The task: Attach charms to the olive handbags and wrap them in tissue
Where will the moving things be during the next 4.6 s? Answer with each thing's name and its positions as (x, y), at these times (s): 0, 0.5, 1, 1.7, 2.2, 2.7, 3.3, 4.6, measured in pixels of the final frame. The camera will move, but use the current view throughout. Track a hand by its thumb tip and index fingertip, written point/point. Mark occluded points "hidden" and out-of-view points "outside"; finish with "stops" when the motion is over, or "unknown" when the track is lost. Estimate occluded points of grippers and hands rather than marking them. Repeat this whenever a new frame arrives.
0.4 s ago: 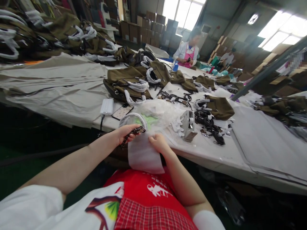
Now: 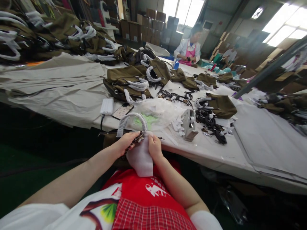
dark charm with braided cords: (138, 139) (139, 140) (142, 142) (140, 146) (139, 144) (138, 148) (136, 154) (130, 152)
white tissue sheet: (141, 155) (138, 158) (134, 155) (133, 157) (133, 156) (134, 159) (134, 161) (129, 159)
left hand: (141, 132)/(141, 139) (142, 134)/(141, 141) (134, 136)/(130, 133) (143, 139)/(142, 137) (139, 135)/(141, 136) (143, 139)/(141, 137) (144, 143)/(140, 140) (141, 137)/(140, 136)
right hand: (150, 136)/(146, 140) (149, 136)/(147, 143) (150, 135)/(148, 142) (144, 137)/(143, 140) (143, 138)/(147, 142) (149, 135)/(146, 139) (145, 136)/(146, 140) (141, 134)/(143, 142)

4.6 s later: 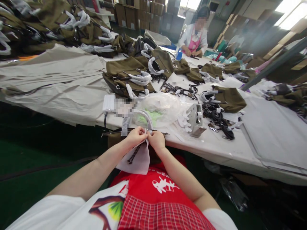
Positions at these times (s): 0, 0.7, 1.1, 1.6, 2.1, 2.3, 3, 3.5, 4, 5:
dark charm with braided cords: (137, 150) (138, 154) (140, 157) hidden hidden hidden hidden hidden hidden hidden
white tissue sheet: (137, 157) (141, 158) (143, 156) (139, 153) (136, 152) (136, 152) (140, 150) stops
left hand: (148, 135)/(146, 133) (148, 137)/(149, 133) (153, 136)/(151, 137) (152, 137)/(150, 136) stops
right hand: (147, 132)/(149, 139) (150, 133)/(149, 140) (151, 133)/(150, 139) (151, 133)/(152, 136) (151, 135)/(149, 135) (150, 134)/(149, 136) (150, 129)/(150, 131) (150, 130)/(151, 131) (201, 121)/(200, 122) (203, 132)/(202, 136)

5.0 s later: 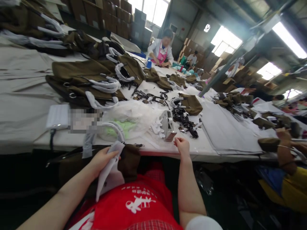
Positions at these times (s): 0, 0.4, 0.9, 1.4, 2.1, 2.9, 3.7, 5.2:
dark charm with braided cords: hidden hidden (99, 182) (95, 183) (92, 187) hidden hidden hidden
white tissue sheet: (110, 172) (108, 175) (104, 179) (100, 182) (94, 188) (107, 171) (110, 163) (105, 175)
left hand: (121, 152)/(119, 153) (120, 153)/(119, 153) (116, 151)/(118, 154) (118, 153)/(119, 158) (105, 165)/(109, 160) (107, 172)/(112, 157) (107, 175)/(115, 161) (117, 160)/(118, 169)
right hand: (174, 138)/(174, 141) (130, 148)/(132, 151) (117, 147)/(123, 154) (118, 152)/(119, 153) (108, 166)/(110, 170) (110, 161)/(111, 167) (111, 162)/(109, 167) (112, 162)/(115, 164)

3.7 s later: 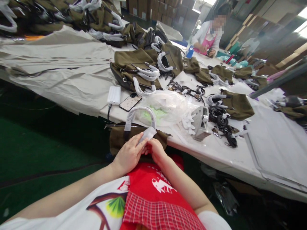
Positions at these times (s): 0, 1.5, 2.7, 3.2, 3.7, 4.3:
white tissue sheet: (144, 140) (140, 148) hidden hidden hidden (143, 147)
left hand: (141, 148)/(148, 139) (152, 139)/(150, 146) unknown
right hand: (145, 139)/(143, 143) (146, 139)/(147, 142) (211, 126)/(210, 129) (211, 133)/(209, 134) (203, 138)/(203, 142) (148, 143)/(152, 146)

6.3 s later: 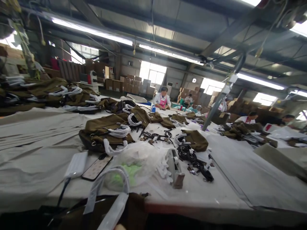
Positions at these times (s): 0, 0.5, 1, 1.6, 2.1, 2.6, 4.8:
olive handbag with white-wrapped handles: (103, 214) (103, 214) (103, 214) (103, 214) (103, 214) (103, 214) (211, 178)

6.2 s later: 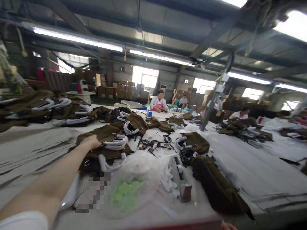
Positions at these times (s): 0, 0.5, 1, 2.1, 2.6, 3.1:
olive handbag with white-wrapped handles: (102, 137) (100, 134) hidden outside outside outside
left hand: (105, 140)/(102, 141) (98, 125)/(95, 126) unknown

